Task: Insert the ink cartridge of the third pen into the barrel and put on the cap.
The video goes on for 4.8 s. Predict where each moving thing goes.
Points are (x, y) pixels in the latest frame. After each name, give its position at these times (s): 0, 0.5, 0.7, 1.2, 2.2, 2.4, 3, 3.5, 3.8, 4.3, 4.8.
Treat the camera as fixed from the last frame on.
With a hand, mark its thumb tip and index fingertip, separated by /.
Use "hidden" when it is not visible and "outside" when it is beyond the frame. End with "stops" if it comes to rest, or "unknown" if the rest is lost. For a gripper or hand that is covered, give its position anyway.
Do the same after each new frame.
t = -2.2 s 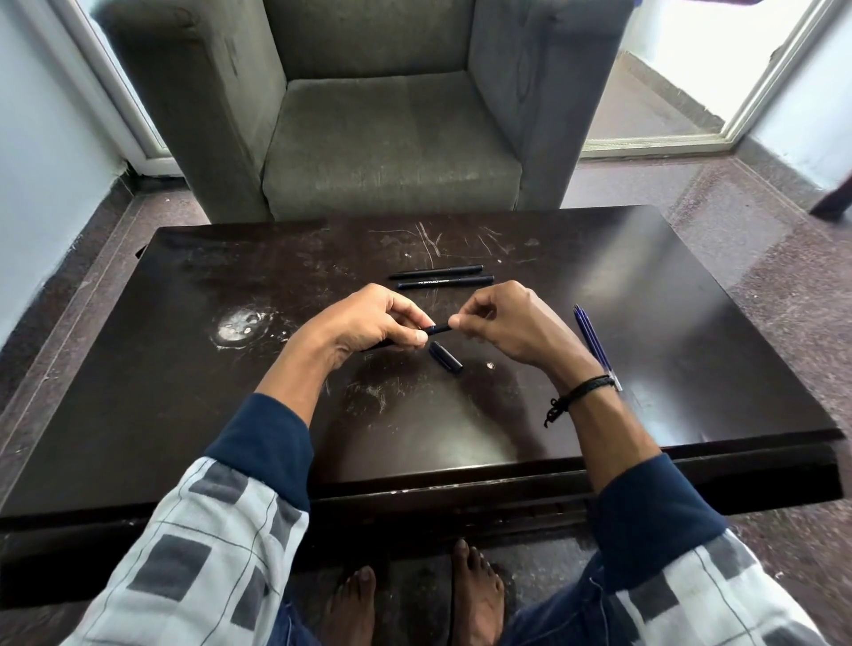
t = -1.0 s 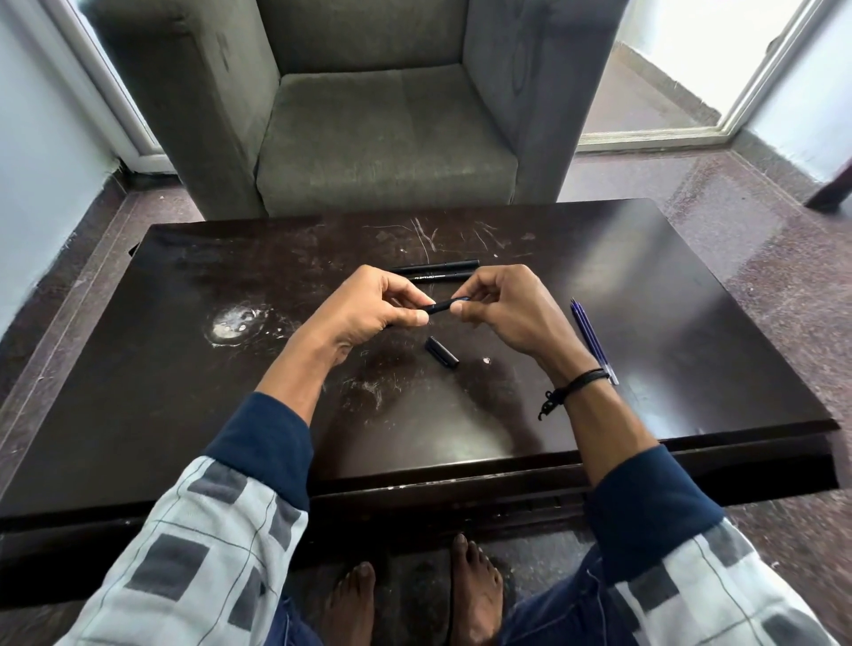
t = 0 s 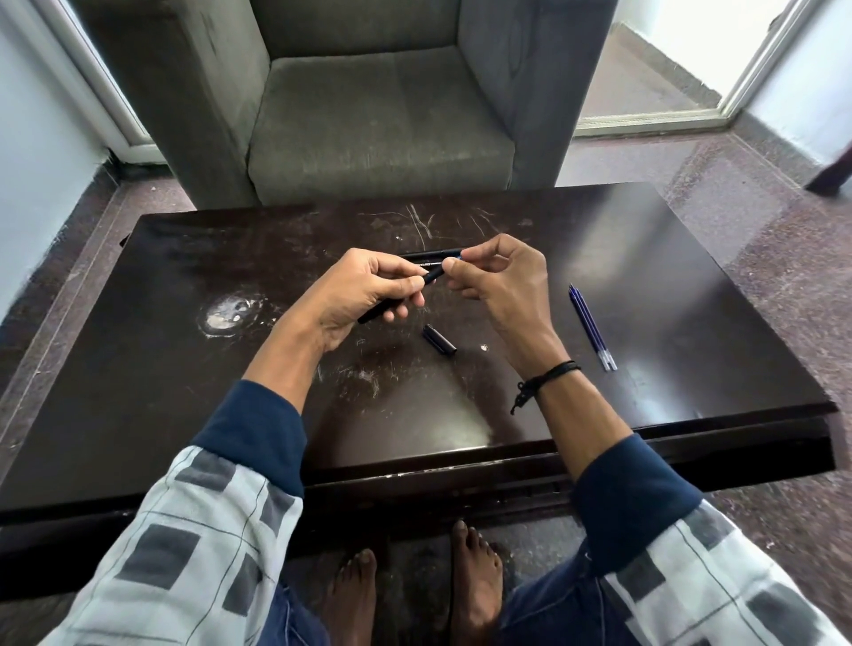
black pen with blue tip: (406, 289) (423, 263) (424, 262) (420, 273) (418, 275) (420, 275) (413, 274) (409, 265) (407, 265) (397, 260) (391, 259)
black pen cap: (439, 340) (439, 340) (439, 340) (439, 340) (439, 340) (439, 340) (439, 340) (439, 340) (439, 340) (436, 340) (458, 294)
left hand: (420, 287)/(427, 283) (390, 227)/(417, 256) (399, 248)/(416, 254) (402, 271)/(404, 270) (416, 246)/(411, 222) (418, 247)/(401, 227) (411, 241)/(386, 220) (414, 255)/(414, 257) (407, 247)/(409, 252) (396, 243)/(398, 247) (389, 239)/(391, 246)
right hand: (446, 264)/(465, 264) (469, 262)/(470, 271) (464, 268)/(464, 275) (459, 283)/(460, 292) (436, 326)/(440, 318) (434, 326)/(438, 316) (433, 327)/(431, 315) (427, 321)/(438, 317) (434, 292)/(429, 306) (424, 346)/(446, 329) (457, 311)/(454, 278)

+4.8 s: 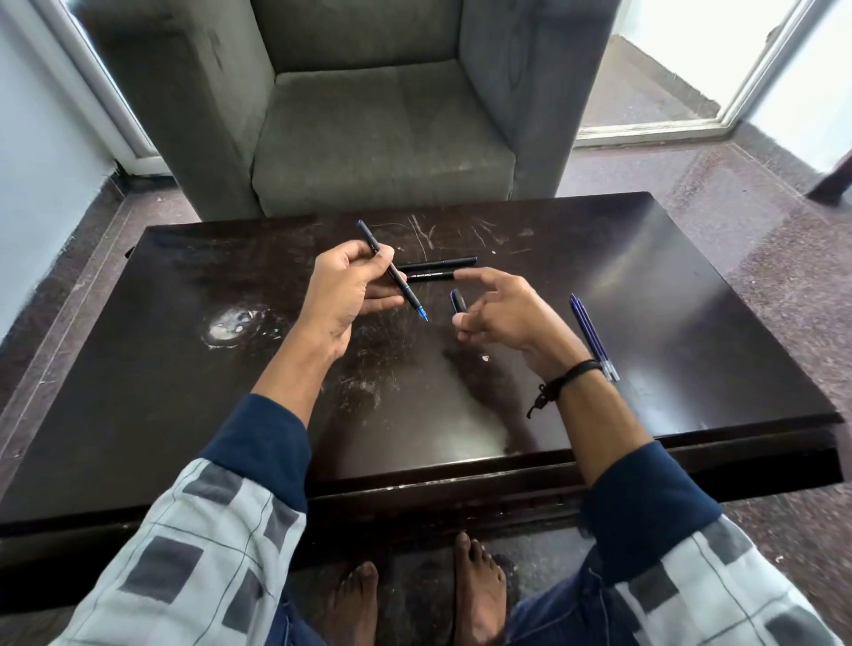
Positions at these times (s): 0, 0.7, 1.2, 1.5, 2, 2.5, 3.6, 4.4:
black pen with blue tip: (393, 270) (388, 268) (392, 270) (399, 272) (411, 277) (417, 283) (420, 290) (417, 282)
black pen cap: (459, 305) (456, 310) (448, 320) (452, 325) (446, 319) (446, 315) (447, 318) (454, 291)
left hand: (391, 250)/(393, 257) (385, 253)/(384, 258) (390, 255)/(389, 260) (395, 256)/(396, 261) (409, 262)/(411, 263) (410, 269)/(415, 268) (417, 279)/(419, 284) (406, 279)/(404, 275)
right hand: (458, 322)/(455, 289) (453, 319)/(449, 306) (443, 323)/(445, 311) (440, 322)/(443, 311) (442, 329)/(445, 315) (442, 324)/(446, 313) (450, 326)/(454, 321) (464, 300)/(463, 292)

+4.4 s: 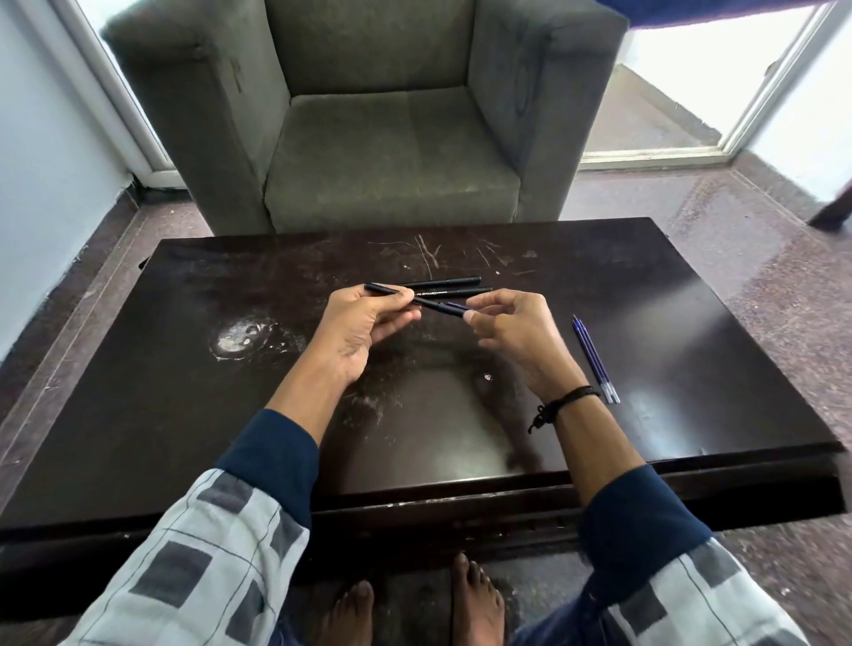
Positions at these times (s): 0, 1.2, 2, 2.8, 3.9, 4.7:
black pen with blue tip: (422, 301) (446, 301) (446, 300) (455, 299) (401, 368) (409, 356)
black pen cap: (458, 310) (478, 300) (484, 297) (482, 296) (403, 352) (408, 340)
capped black pen: (447, 293) (447, 293) (447, 293) (457, 292) (391, 368) (401, 356)
capped black pen: (437, 284) (437, 284) (437, 284) (444, 282) (381, 365) (392, 354)
left hand: (412, 298)/(410, 294) (408, 308)/(411, 303) (417, 308)/(411, 289) (442, 298)/(443, 271) (403, 388)/(389, 377) (420, 363)/(394, 370)
right hand: (467, 320)/(467, 311) (498, 302)/(491, 292) (510, 295)/(505, 287) (507, 296)/(502, 291) (463, 351)/(464, 338) (461, 350)/(464, 340)

